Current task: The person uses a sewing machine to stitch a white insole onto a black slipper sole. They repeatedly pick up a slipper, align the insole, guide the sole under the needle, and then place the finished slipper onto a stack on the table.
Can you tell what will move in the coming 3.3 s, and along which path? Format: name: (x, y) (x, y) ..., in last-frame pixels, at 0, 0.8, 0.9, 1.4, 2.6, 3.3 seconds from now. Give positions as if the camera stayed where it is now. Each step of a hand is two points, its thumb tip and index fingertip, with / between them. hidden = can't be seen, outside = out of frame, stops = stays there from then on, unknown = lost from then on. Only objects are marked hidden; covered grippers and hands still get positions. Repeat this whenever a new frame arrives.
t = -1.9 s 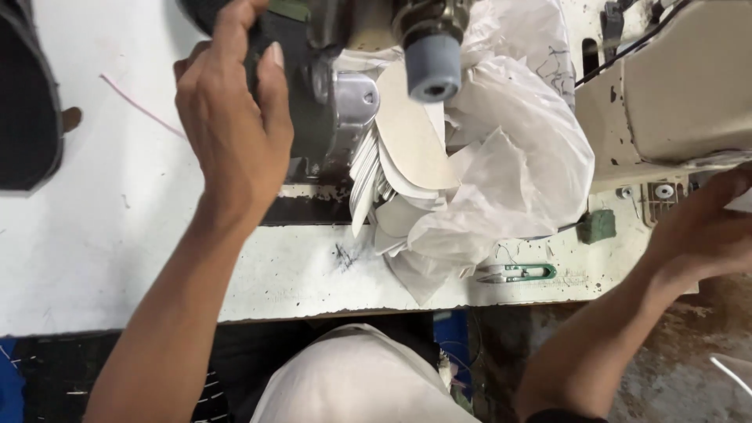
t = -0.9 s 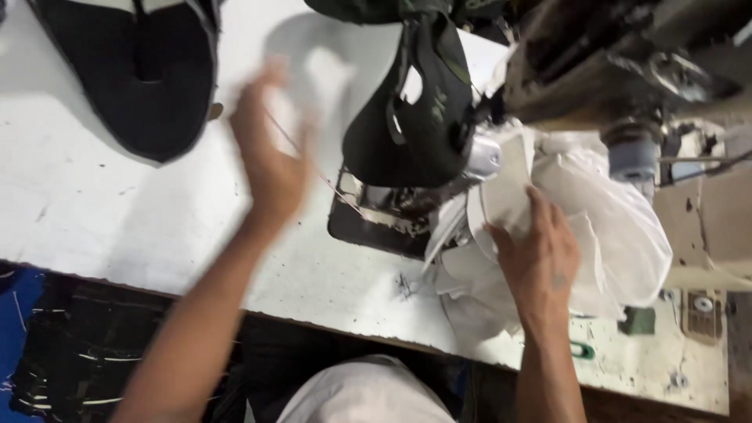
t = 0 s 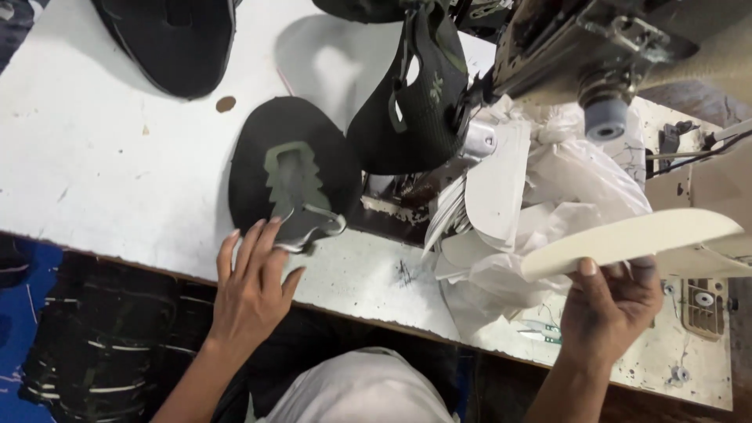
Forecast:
black shoe upper with green trim: (291, 170) (260, 216) (256, 219) (266, 218) (489, 183) (447, 158)
white insole piece: (629, 241) (333, 202) (298, 203) (285, 197) hidden hidden
left hand: (301, 267)/(285, 253) (249, 251)/(241, 226) (251, 254)/(245, 233) (263, 240)/(245, 228) (466, 159)/(468, 127) (395, 170)/(414, 124)
right hand: (593, 261)/(617, 246) (355, 228)/(359, 216) (324, 217)/(327, 206) (305, 253)/(303, 237) (471, 231)/(479, 182) (434, 180)/(469, 169)

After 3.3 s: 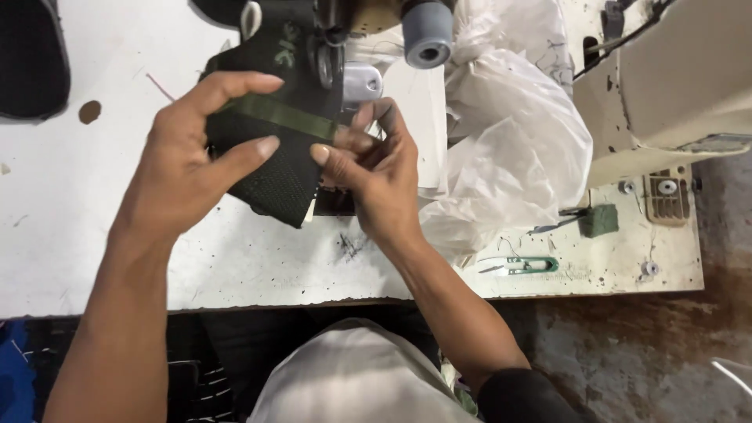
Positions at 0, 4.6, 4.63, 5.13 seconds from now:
black shoe upper with green trim: (276, 132) (268, 65) stops
white insole piece: (417, 112) (414, 87) (413, 87) (403, 93)
right hand: (315, 151)/(354, 124) (397, 134)/(407, 132) (397, 133)/(407, 132) (415, 147)/(424, 84)

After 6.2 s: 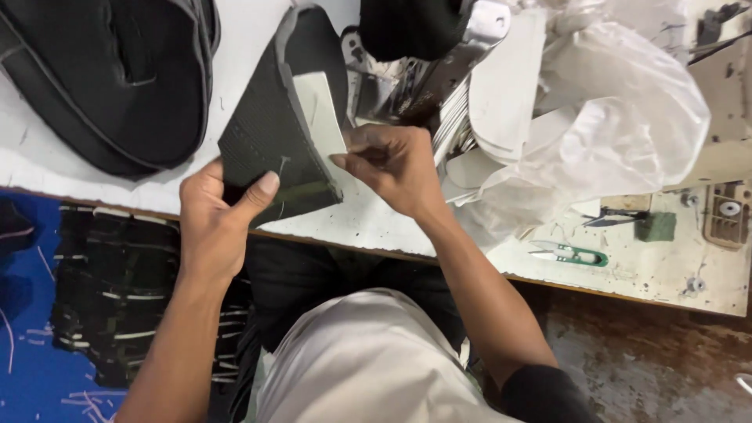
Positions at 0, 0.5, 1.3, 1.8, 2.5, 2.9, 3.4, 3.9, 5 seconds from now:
black shoe upper with green trim: (280, 129) (276, 133) (435, 92) (451, 71) (453, 1) outside (459, 3) hidden outside
black shoe upper with green trim: (117, 76) (117, 76) (117, 76) (117, 76) (117, 76) (117, 76) (117, 76) (117, 76) (109, 56)
white insole piece: (508, 82) (508, 82) (508, 82) (508, 82) (508, 82) (508, 82) (508, 82) (508, 82) (527, 30)
left hand: (278, 177)/(274, 157) (282, 161)/(272, 144) (422, 92)/(418, 30) (427, 40)/outside (411, 43)/outside outside outside unknown
right hand: (345, 156)/(349, 150) (341, 183)/(328, 167) (435, 154)/(442, 88) (446, 129)/(449, 69) (449, 78)/(482, 65) (726, 129)/outside outside (509, 91)/(514, 91) (534, 83)/(550, 38)

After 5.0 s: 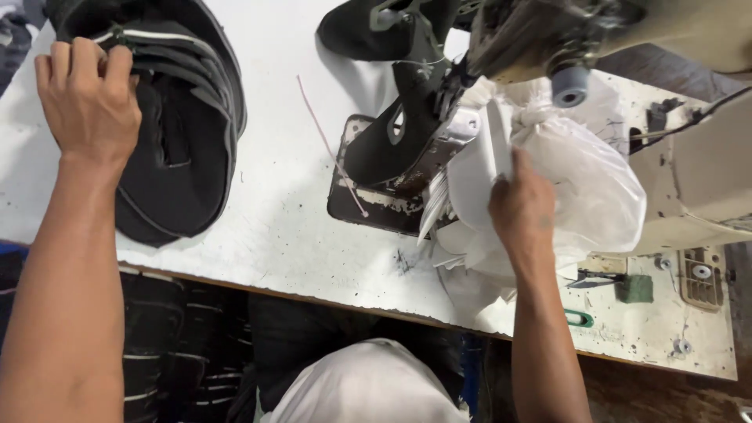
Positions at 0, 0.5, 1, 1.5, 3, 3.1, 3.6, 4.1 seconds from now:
black shoe upper with green trim: (170, 147) (157, 173) (293, 199) (286, 193) (338, 208) (354, 204) (431, 186) (443, 143)
white insole piece: (496, 141) (659, 210) (716, 214) (401, 225) (373, 195) (392, 185) hidden hidden
left hand: (114, 88)/(116, 87) (104, 88)/(95, 64) (293, 272)/(292, 255) (275, 211)/(270, 195) (329, 208)/(311, 168) (345, 200)/(336, 163) (417, 161)/(416, 132) (416, 138)/(399, 52)
right hand: (504, 179)/(513, 148) (587, 219)/(588, 188) (665, 221)/(696, 197) (421, 246)/(426, 244) (357, 262)/(361, 213) (368, 257)/(374, 205) (434, 229)/(440, 180) (420, 202)/(449, 175)

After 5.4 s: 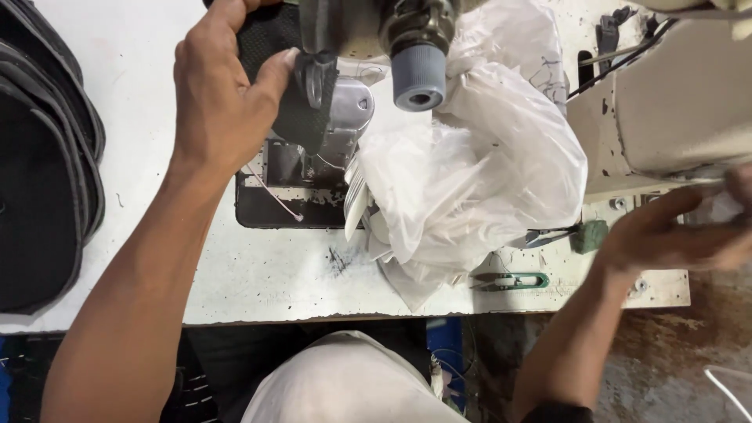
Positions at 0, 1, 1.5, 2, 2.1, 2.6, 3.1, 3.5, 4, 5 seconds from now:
black shoe upper with green trim: (288, 76) (235, 148) (235, 148) (235, 148) (235, 148) (235, 148) (235, 148) (235, 148) (235, 148) hidden
black shoe upper with green trim: (35, 206) (2, 191) outside outside (151, 247) (176, 221) (130, 258) (141, 268) (226, 240) (256, 150)
white insole piece: hidden (394, 129) (428, 126) (466, 134) (495, 129) (391, 214) (182, 225) (177, 238) hidden hidden
metal sewing machine lever: (719, 207) outside outside stops
left hand: (293, 59)/(279, 4) outside unknown
right hand: (710, 199)/(745, 190) (375, 172)/(415, 116) (458, 177)/(442, 167) (490, 178)/(490, 152) (483, 182)/(507, 146) (398, 249)/(403, 238) (218, 244)/(216, 225) (209, 307)/(198, 286) (290, 259)/(274, 199) (312, 183)/(347, 151)

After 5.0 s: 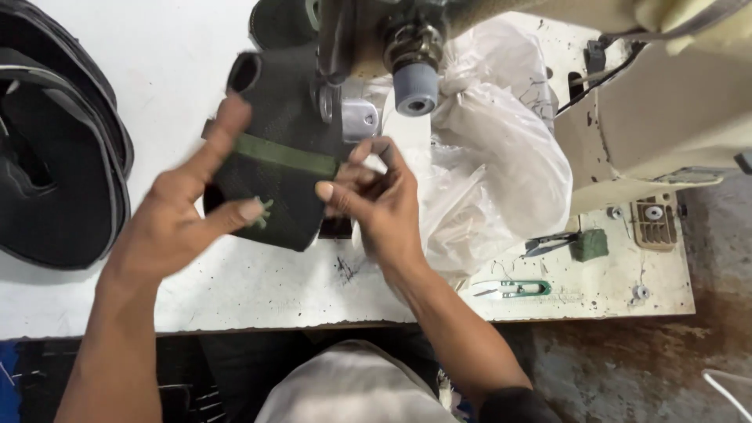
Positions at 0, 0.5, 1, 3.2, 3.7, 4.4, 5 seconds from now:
black shoe upper with green trim: (280, 153) (250, 122) (278, 95) (230, 174) stops
black shoe upper with green trim: (53, 170) (53, 170) (53, 170) hidden (58, 175) (125, 249) (137, 267)
white insole piece: hidden hidden hidden (398, 133) (437, 197) (491, 138) (167, 251)
metal sewing machine lever: (745, 161) (745, 161) (697, 209) outside outside hidden hidden
left hand: (276, 171)/(257, 107) (276, 126)/(275, 82) (292, 77)/(285, 38) unknown
right hand: (323, 187)/(353, 159) (328, 156)/(356, 142) (686, 213)/(728, 193) (427, 142)/(436, 120) (476, 171)/(467, 162) (466, 161)/(480, 154) (209, 277)/(195, 266)

